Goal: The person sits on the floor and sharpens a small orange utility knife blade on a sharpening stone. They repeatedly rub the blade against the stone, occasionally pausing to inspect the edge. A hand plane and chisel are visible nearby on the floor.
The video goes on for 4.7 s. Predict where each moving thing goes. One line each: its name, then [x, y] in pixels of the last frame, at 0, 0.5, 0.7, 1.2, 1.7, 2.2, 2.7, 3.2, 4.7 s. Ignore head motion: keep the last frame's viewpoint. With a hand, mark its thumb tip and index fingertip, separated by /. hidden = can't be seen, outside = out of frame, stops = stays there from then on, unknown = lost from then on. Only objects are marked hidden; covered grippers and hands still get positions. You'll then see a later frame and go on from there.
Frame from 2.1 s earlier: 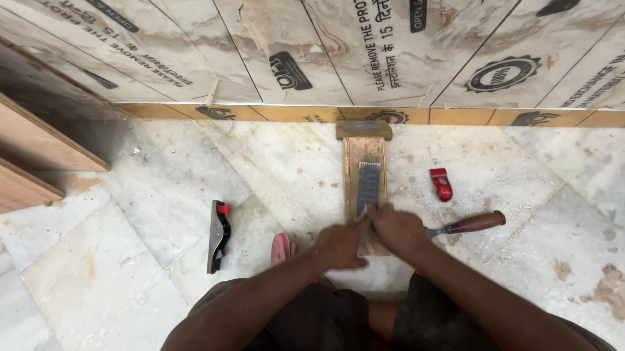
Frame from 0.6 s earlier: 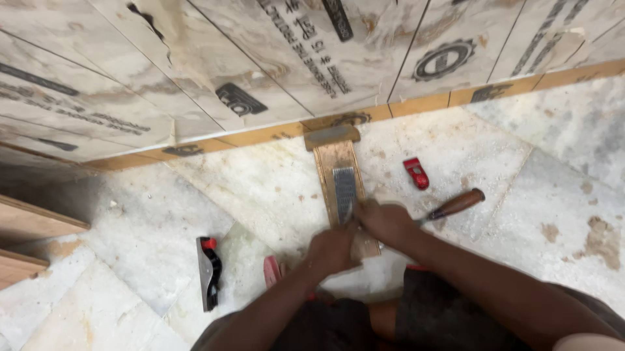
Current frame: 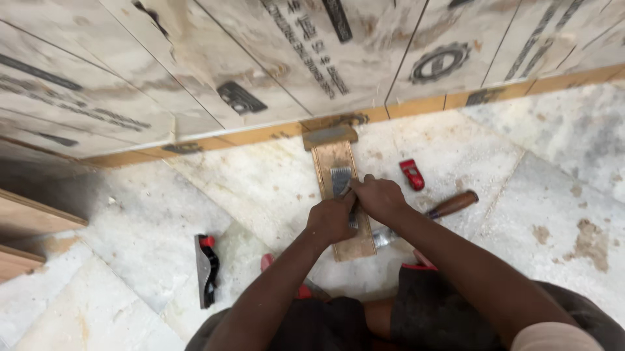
left hand: [354, 237]/[354, 199] [354, 234]/[352, 195] [356, 241]/[351, 203] [352, 240]/[348, 205] [354, 221]/[347, 215] [348, 219]/[342, 213] [345, 219]/[340, 208] [347, 235]/[341, 218] [355, 237]/[348, 215]
right hand: [362, 199]/[358, 190] [360, 194]/[358, 188] [357, 201]/[355, 195] [356, 203]/[353, 196] [354, 205]/[352, 200] [348, 204]/[347, 197] [346, 204]/[346, 198] [348, 214]/[346, 206] [355, 211]/[353, 206]

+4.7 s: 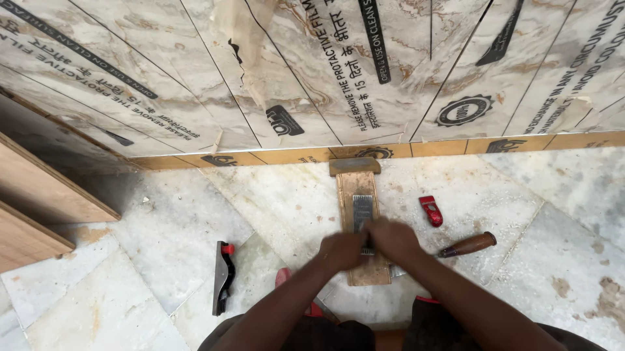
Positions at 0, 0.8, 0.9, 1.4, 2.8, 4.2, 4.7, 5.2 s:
orange metal blade: hidden [411, 210] [404, 228] [397, 244] [395, 245] [386, 255] [386, 254] [368, 228]
left hand: [369, 259]/[364, 237] [386, 221]/[378, 200] [389, 230]/[386, 212] [384, 235]/[379, 233] [377, 238]/[379, 237] [365, 229]/[368, 243] [370, 232]/[371, 240] [332, 219]/[330, 213]
right hand: [372, 234]/[370, 229] [418, 194]/[400, 197] [421, 208]/[396, 209] [419, 224]/[389, 228] [420, 233]/[389, 227] [401, 234]/[372, 246] [400, 234]/[371, 245] [370, 237]/[370, 221]

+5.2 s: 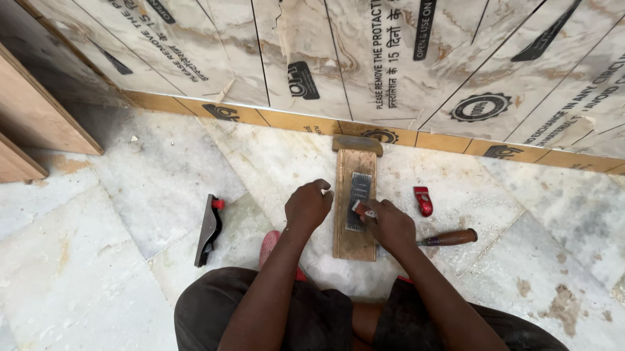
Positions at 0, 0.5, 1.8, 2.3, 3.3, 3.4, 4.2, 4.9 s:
orange metal blade: [362, 210] [359, 215] [356, 219] [354, 191] [355, 186] [357, 184] [361, 197] [362, 197]
left hand: [331, 194]/[328, 189] [333, 223]/[339, 202] [336, 235]/[351, 210] [337, 224]/[349, 198] [344, 223]/[348, 197] [344, 228]/[347, 201] [345, 243]/[358, 207] [354, 241]/[360, 199]
right hand: [363, 218]/[366, 203] [360, 221]/[359, 214] [359, 220]/[358, 210] [358, 199]/[360, 193] [360, 192]/[361, 189] [360, 198]/[361, 194] [371, 210]/[367, 195] [370, 206]/[369, 195]

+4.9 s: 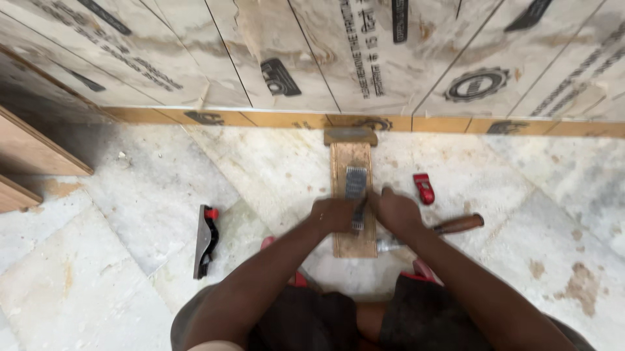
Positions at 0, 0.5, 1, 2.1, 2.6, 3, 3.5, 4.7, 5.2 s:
orange metal blade: [364, 198] [366, 203] [366, 208] [360, 231] [358, 225] [358, 207] [355, 203] [359, 223] [364, 208]
left hand: [359, 246]/[363, 200] [353, 245]/[359, 203] [356, 251]/[360, 207] [348, 272]/[358, 226] [344, 265]/[353, 223] [346, 251]/[351, 209] [343, 240]/[342, 214] [349, 257]/[359, 214] [354, 250]/[362, 207]
right hand: [374, 207]/[372, 195] [373, 211]/[371, 201] [373, 215]/[373, 208] [372, 236]/[369, 222] [370, 231]/[365, 220] [363, 213]/[363, 207] [362, 209]/[359, 200] [372, 228]/[369, 215] [376, 219]/[373, 207]

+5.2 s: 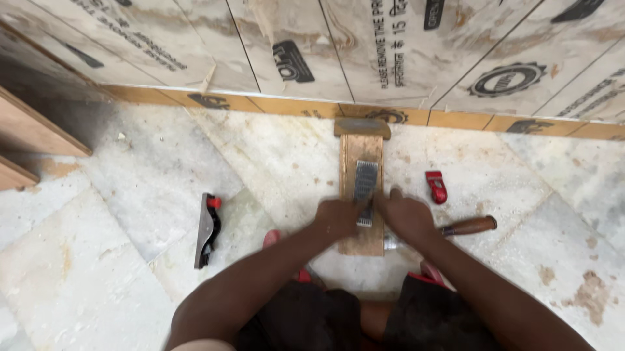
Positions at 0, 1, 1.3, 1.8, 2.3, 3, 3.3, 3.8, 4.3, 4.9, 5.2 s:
orange metal blade: [372, 199] [375, 201] [372, 205] [370, 211] [376, 209] [379, 185] [374, 215] [370, 213] [369, 210] [363, 214] [376, 177]
left hand: [360, 241]/[369, 198] [372, 231]/[366, 214] [376, 232]/[368, 215] [371, 244]/[368, 220] [371, 251]/[375, 218] [372, 236]/[379, 197] [371, 267]/[375, 219] [367, 264]/[372, 213] [368, 259]/[370, 207] [362, 262]/[367, 211] [374, 230]/[372, 190]
right hand: [384, 210]/[381, 198] [386, 213]/[382, 198] [381, 213]/[377, 199] [381, 220]/[377, 205] [385, 219]/[383, 204] [390, 201]/[387, 191] [384, 226]/[383, 211] [380, 220]/[377, 204] [379, 221]/[377, 207] [378, 223]/[373, 209] [382, 194]/[382, 187]

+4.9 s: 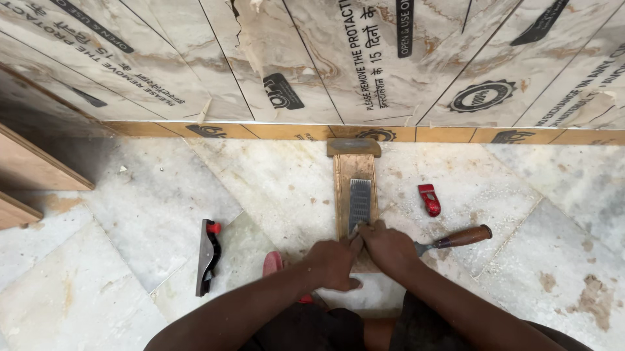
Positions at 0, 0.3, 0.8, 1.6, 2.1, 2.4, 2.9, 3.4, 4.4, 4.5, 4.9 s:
orange metal blade: [356, 230] [367, 193] [365, 191] [369, 209] [369, 211] [408, 156] [407, 289] [377, 292] [374, 246] [383, 243] [405, 242]
black hand plane with red knob: [207, 257] [207, 257] [207, 257] [207, 257] [207, 257] [207, 257] [207, 257] [207, 257] [214, 195] [240, 177] [320, 223]
left hand: [358, 280]/[360, 227] [367, 246]/[364, 206] [368, 243]/[364, 206] [368, 265]/[367, 217] [365, 264]/[365, 215] [382, 211]/[374, 175] [389, 288]/[395, 271] [354, 288]/[348, 264] [221, 205]/[220, 186] [239, 189]/[237, 156] [278, 199]/[338, 186]
right hand: [372, 238]/[366, 225] [374, 210]/[374, 203] [374, 206]/[371, 198] [378, 224]/[375, 212] [378, 221]/[375, 211] [411, 159]/[407, 155] [426, 261]/[388, 248] [403, 264]/[355, 271] [364, 238]/[356, 236] [373, 234]/[364, 232] [389, 243]/[384, 230]

